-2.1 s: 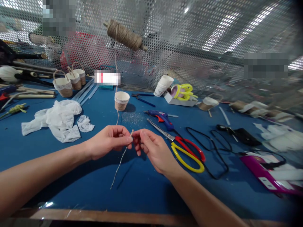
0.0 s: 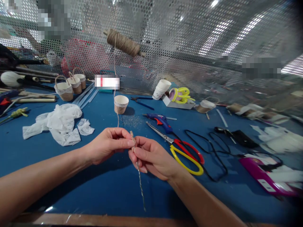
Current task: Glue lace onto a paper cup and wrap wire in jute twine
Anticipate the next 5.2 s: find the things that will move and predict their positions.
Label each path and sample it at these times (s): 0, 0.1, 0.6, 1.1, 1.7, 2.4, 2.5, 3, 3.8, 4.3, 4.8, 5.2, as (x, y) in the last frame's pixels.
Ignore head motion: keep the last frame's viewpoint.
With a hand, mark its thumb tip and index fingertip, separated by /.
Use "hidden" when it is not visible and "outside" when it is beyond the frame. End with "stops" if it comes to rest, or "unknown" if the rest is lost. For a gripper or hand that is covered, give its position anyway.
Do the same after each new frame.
thin twisted wire: (138, 169) (135, 164) (136, 159) (142, 161) (140, 155) (138, 153) (137, 154) (136, 157) (137, 158) (138, 151) (135, 155) (135, 153)
right hand: (169, 149)/(170, 150) (167, 147)/(171, 149) (167, 148)/(170, 151) (169, 145)/(170, 149) (167, 143)/(169, 145) (167, 143)/(169, 146) (166, 144)/(169, 147) (167, 145)/(170, 147) (167, 150)/(171, 151) (168, 144)/(171, 147) stops

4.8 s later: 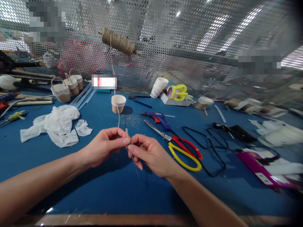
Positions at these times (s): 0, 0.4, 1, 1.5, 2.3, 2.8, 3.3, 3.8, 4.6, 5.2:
thin twisted wire: (133, 154) (133, 153) (122, 169) (120, 170) (118, 159) (119, 153) (116, 162) (117, 170) (119, 173) (120, 171)
jute twine strand: (115, 91) (114, 91) (115, 95) (115, 96) (113, 96) (113, 96) (113, 96) (115, 96) stops
left hand: (168, 138)/(161, 141) (167, 136)/(160, 140) (170, 148)/(162, 151) (169, 150)/(161, 153) (165, 149)/(160, 151) (160, 148)/(159, 152) (167, 152)/(161, 154) (170, 152)/(161, 154) (169, 152)/(164, 155) (171, 153)/(163, 156)
right hand: (164, 145)/(166, 149) (163, 143)/(164, 148) (171, 135)/(164, 142) (166, 141)/(167, 144) (169, 136)/(165, 141) (171, 136)/(167, 142) (167, 141)/(168, 145) (167, 142)/(170, 148) (169, 141)/(169, 144) (173, 137)/(171, 145)

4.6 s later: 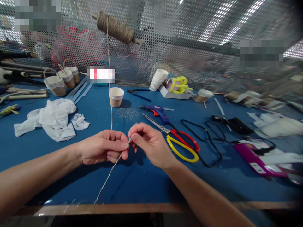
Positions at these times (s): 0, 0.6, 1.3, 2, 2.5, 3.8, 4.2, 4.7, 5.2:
thin twisted wire: (114, 166) (116, 164) (121, 145) (132, 147) (130, 148) (130, 148) (133, 151) (131, 143) (130, 149)
left hand: (166, 145)/(161, 147) (169, 145)/(160, 149) (165, 131)/(159, 135) (164, 134)/(159, 135) (164, 131)/(157, 133) (163, 133)/(157, 136) stops
right hand: (166, 134)/(166, 137) (170, 129)/(168, 138) (166, 127)/(164, 139) (161, 139)/(165, 141) (161, 137)/(164, 138) (160, 139)/(163, 140) (162, 138)/(165, 141) (161, 139)/(163, 143) (159, 140)/(164, 142)

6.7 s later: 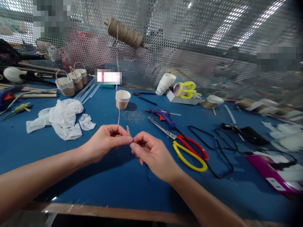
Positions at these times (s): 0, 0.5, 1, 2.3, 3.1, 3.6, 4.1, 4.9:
thin twisted wire: (137, 151) (135, 155) (135, 150) (135, 156) (135, 158) (134, 155) (134, 157) (134, 154)

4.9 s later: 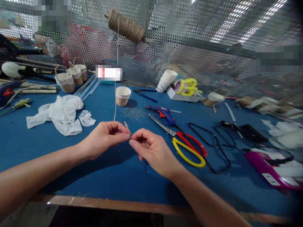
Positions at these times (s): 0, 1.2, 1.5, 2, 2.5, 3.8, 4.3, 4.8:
thin twisted wire: (135, 149) (133, 153) (130, 146) (130, 157) (123, 159) (129, 193) (118, 174) (117, 174)
jute twine strand: (116, 84) (117, 84) (115, 85) (116, 86) (115, 86) (122, 104) (106, 108) (103, 106)
lace-trimmed paper cup: (123, 96) (123, 96) (123, 96) (123, 96) (123, 96) (123, 96) (123, 96) (116, 97)
left hand: (168, 136)/(163, 137) (168, 134)/(162, 137) (170, 140)/(163, 141) (172, 148)/(163, 149) (169, 150)/(166, 149) (177, 187)/(168, 178) (168, 160)/(162, 156) (168, 157)/(161, 154)
right hand: (165, 141)/(169, 143) (164, 143)/(169, 145) (168, 135)/(170, 137) (167, 138)/(170, 139) (171, 136)/(171, 138) (158, 171)/(163, 179) (168, 104)/(164, 99) (161, 98)/(163, 97)

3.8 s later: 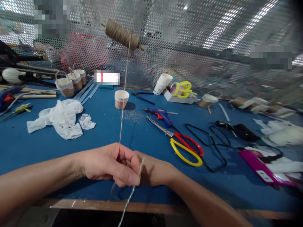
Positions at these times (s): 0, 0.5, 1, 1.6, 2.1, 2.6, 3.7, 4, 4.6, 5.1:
thin twisted wire: (132, 192) (120, 176) (119, 175) (119, 176) (119, 176) (120, 176) (122, 169) (123, 169) (121, 161) (124, 160)
jute twine strand: (123, 108) (107, 112) (105, 110) (119, 111) (119, 110) (102, 104) (124, 100) (127, 99) (129, 99) (131, 99)
lace-trimmed paper cup: (122, 99) (122, 99) (117, 101) (132, 104) (132, 104) (135, 101) stops
left hand: (177, 185)/(168, 178) (168, 160)/(162, 157) (167, 158)/(161, 155) (168, 159)/(161, 156) (167, 160)/(161, 156) (168, 158)/(162, 156) (167, 152)/(162, 152) (167, 152)/(163, 155) (166, 145)/(160, 150) (167, 149)/(160, 150)
right hand: (159, 173)/(163, 180) (167, 107)/(162, 102) (159, 101)/(162, 101) (176, 105)/(171, 100) (174, 95)/(175, 96) (160, 88)/(159, 86) (164, 143)/(164, 145) (165, 143)/(168, 147) (163, 142)/(168, 145) (163, 139)/(170, 145)

